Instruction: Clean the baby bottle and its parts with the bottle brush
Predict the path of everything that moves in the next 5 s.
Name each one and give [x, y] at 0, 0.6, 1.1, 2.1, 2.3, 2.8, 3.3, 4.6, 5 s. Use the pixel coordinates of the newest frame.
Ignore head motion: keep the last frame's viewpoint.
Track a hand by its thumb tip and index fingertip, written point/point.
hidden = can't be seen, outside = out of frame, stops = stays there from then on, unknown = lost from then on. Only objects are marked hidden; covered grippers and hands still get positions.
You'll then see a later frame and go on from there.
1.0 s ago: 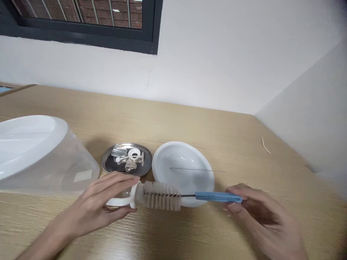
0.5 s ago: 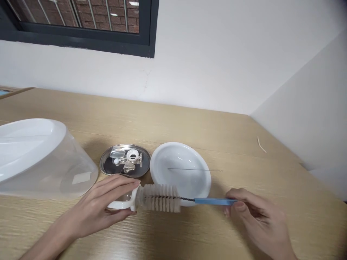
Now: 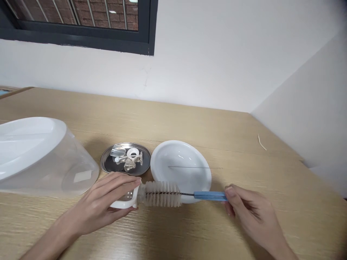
left hand: [130, 202]/[139, 182] [123, 198]/[138, 184] [131, 199]/[140, 180] [131, 201]/[140, 185] [131, 200]/[141, 186] [129, 197]/[137, 179] [125, 196]/[137, 181] [130, 199]/[138, 180] [129, 198]/[138, 180]
right hand: [227, 187]/[231, 213] [221, 186]/[226, 212] [221, 196]/[219, 186] [227, 183]/[235, 209] [224, 182]/[232, 207] [223, 193]/[221, 183] [221, 188]/[225, 208] [223, 193]/[219, 182] [223, 188]/[229, 210]

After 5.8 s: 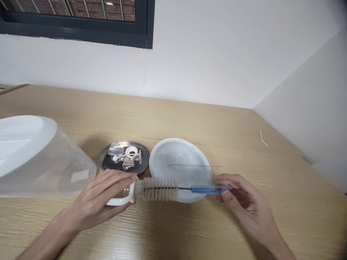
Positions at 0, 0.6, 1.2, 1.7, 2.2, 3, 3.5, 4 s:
left hand: [127, 195]/[135, 179] [126, 193]/[134, 177] [127, 197]/[136, 180] [128, 196]/[134, 177] [126, 200]/[135, 182] [126, 200]/[134, 178] [126, 201]/[135, 179] [125, 202]/[134, 181]
right hand: [220, 189]/[215, 183] [220, 190]/[214, 187] [225, 189]/[228, 209] [220, 187]/[217, 178] [225, 187]/[228, 208] [218, 189]/[215, 185] [219, 189]/[212, 184] [219, 194]/[216, 188]

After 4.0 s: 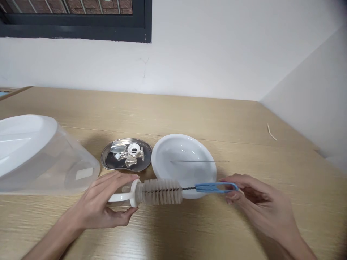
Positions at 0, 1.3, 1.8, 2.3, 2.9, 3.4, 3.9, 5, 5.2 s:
clear baby bottle with white handles: [122, 196] [123, 202] [119, 213] [120, 215] [119, 222] [114, 222] [112, 221] [120, 214] [120, 213]
bottle brush with blue handle: [187, 189] [193, 193] [193, 195] [194, 197] [191, 193] [186, 197] [187, 200] [190, 199] [191, 194]
left hand: [129, 199]/[137, 178] [129, 216]/[137, 172] [127, 220]/[138, 181] [130, 223]/[138, 182] [135, 220]/[143, 190] [130, 222]/[138, 186] [125, 230]/[137, 185] [128, 220]/[138, 178] [128, 217]/[137, 179]
right hand: [225, 189]/[222, 183] [232, 193]/[232, 179] unknown

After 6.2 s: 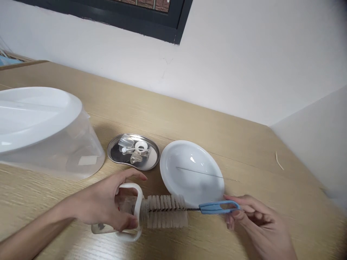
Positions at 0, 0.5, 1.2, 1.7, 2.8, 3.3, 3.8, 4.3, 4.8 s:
left hand: [132, 225]/[142, 180] [129, 227]/[142, 181] [130, 232]/[143, 183] [132, 225]/[142, 179] [133, 225]/[143, 181] [132, 226]/[142, 187] [132, 232]/[143, 189] stops
right hand: [231, 206]/[223, 198] [229, 205]/[221, 201] [239, 200]/[244, 233] [238, 206]/[235, 199] [231, 212]/[229, 199] [239, 211]/[229, 207] [236, 205]/[228, 217] [235, 206]/[232, 204] [237, 209]/[236, 201]

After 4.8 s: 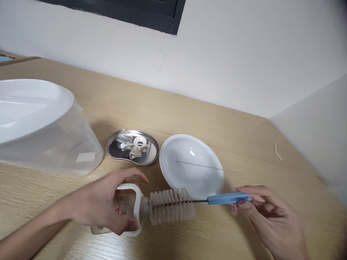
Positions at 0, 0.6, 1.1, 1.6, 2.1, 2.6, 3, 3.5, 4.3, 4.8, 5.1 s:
clear baby bottle with white handles: [123, 211] [122, 211] [123, 209] [123, 205] [125, 205] [128, 214] [126, 209] [125, 207] [125, 201] [130, 193] [135, 195]
bottle brush with blue handle: [197, 201] [194, 206] [194, 206] [192, 202] [194, 198] [198, 207] [193, 201] [191, 206] [208, 195] [249, 146] [237, 150]
left hand: [133, 227]/[143, 184] [132, 228]/[143, 186] [133, 232]/[142, 191] [131, 223]/[140, 190] [140, 218]/[144, 189] [144, 239]/[146, 208] [143, 230]/[139, 209] [141, 229]/[140, 207] [133, 215]/[140, 189] [132, 226]/[143, 172] [134, 234]/[144, 172]
right hand: [237, 199]/[236, 191] [238, 200]/[232, 202] [240, 195]/[241, 222] [239, 194]/[236, 214] [236, 194]/[231, 187] [241, 198]/[237, 209] [231, 203]/[230, 192] [234, 200]/[231, 217] [274, 191]/[265, 209] [298, 178]/[275, 181] [275, 173]/[257, 177]

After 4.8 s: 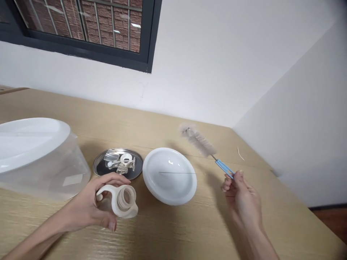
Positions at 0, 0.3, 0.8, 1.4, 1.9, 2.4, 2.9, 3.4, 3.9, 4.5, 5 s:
clear baby bottle with white handles: [117, 202] [121, 204] [131, 208] [136, 207] [136, 208] [136, 209] [123, 197] [114, 195] [142, 166] [152, 162] [158, 165]
bottle brush with blue handle: [208, 152] [204, 156] [192, 160] [191, 163] [191, 164] [191, 164] [192, 164] [194, 165] [197, 166] stops
left hand: [118, 229]/[128, 184] [120, 237]/[129, 183] [133, 236]/[136, 190] [138, 228]/[139, 192] [135, 226]/[140, 191] [132, 238]/[139, 191] [121, 212]/[122, 175] [110, 186]/[125, 172] [148, 171]/[155, 158] [154, 165]/[160, 159] [157, 163]/[163, 157]
right hand: [236, 171]/[229, 176] [228, 171]/[222, 176] [212, 172]/[211, 181] [206, 176]/[204, 181] [206, 176]/[204, 181] [206, 175]/[206, 180] [209, 175]/[208, 179] [209, 175]/[209, 179] [213, 176]/[211, 179] [214, 176]/[212, 179] [220, 174]/[216, 174]

